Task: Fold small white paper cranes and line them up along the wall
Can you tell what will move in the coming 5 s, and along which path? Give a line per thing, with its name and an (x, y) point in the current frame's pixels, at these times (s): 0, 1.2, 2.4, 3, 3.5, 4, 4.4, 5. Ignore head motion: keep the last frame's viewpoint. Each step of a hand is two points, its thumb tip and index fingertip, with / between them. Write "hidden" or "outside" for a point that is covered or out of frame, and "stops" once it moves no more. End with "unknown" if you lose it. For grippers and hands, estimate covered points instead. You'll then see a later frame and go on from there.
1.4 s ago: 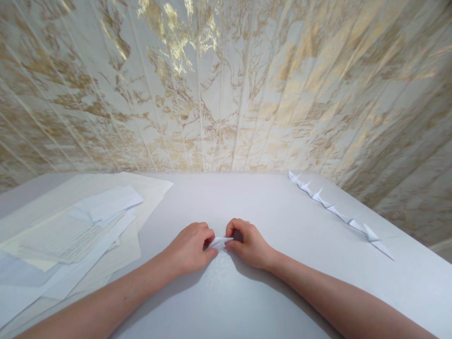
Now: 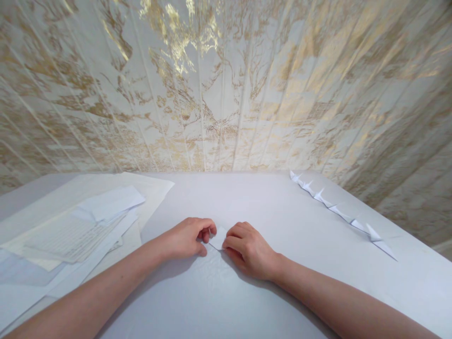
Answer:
small white folded paper crane: (218, 239) (225, 243) (224, 243) (224, 240) (224, 238) (222, 243) (220, 246) (229, 255)
left hand: (203, 251)/(213, 239) (219, 246)/(218, 252) (222, 246)/(215, 252) (219, 243)/(215, 252) (220, 243)/(215, 252) (212, 243)/(225, 233) (214, 237)/(224, 245) (222, 250)/(227, 259)
right hand: (227, 247)/(225, 253) (231, 243)/(232, 249) (230, 240)/(231, 246) (231, 239)/(231, 243) (226, 242)/(230, 239) (231, 240)/(231, 241) (233, 241)/(227, 246) (238, 251)/(229, 253)

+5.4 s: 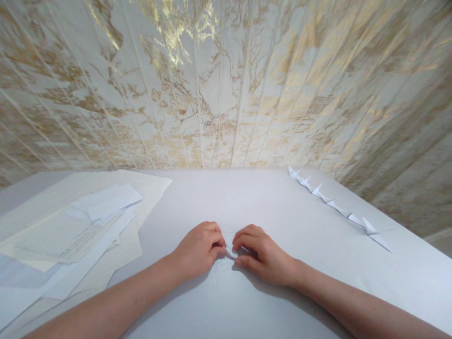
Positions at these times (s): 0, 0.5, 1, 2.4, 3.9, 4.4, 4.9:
small white folded paper crane: (230, 251) (229, 248) (228, 248) (225, 248) (223, 222) (223, 226) (222, 228)
left hand: (222, 248)/(225, 255) (224, 245)/(222, 250) (224, 245)/(220, 251) (217, 246)/(222, 239) (228, 227)/(227, 231) (227, 227)/(218, 239) (231, 227)/(217, 236)
right hand: (235, 260)/(233, 254) (238, 252)/(235, 256) (239, 254)/(236, 258) (236, 253)/(229, 253) (227, 223)/(224, 227) (230, 219)/(224, 225) (227, 219)/(236, 229)

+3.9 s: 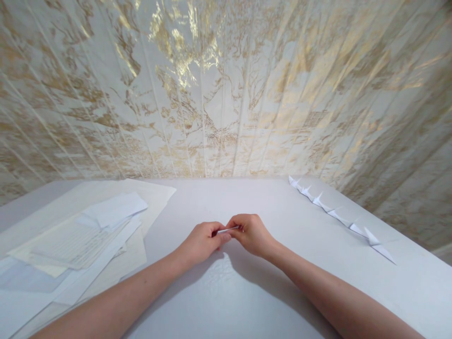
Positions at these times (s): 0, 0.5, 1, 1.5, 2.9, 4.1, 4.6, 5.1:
left hand: (230, 235)/(229, 240) (229, 236)/(220, 248) (233, 235)/(219, 245) (230, 230)/(223, 236) (225, 226)/(221, 226) (217, 221)/(215, 223) (216, 221)/(215, 224) (217, 221)/(216, 227)
right hand: (229, 232)/(225, 236) (231, 228)/(226, 234) (229, 228)/(237, 238) (225, 231)/(229, 245) (232, 221)/(228, 225) (234, 220)/(232, 223) stops

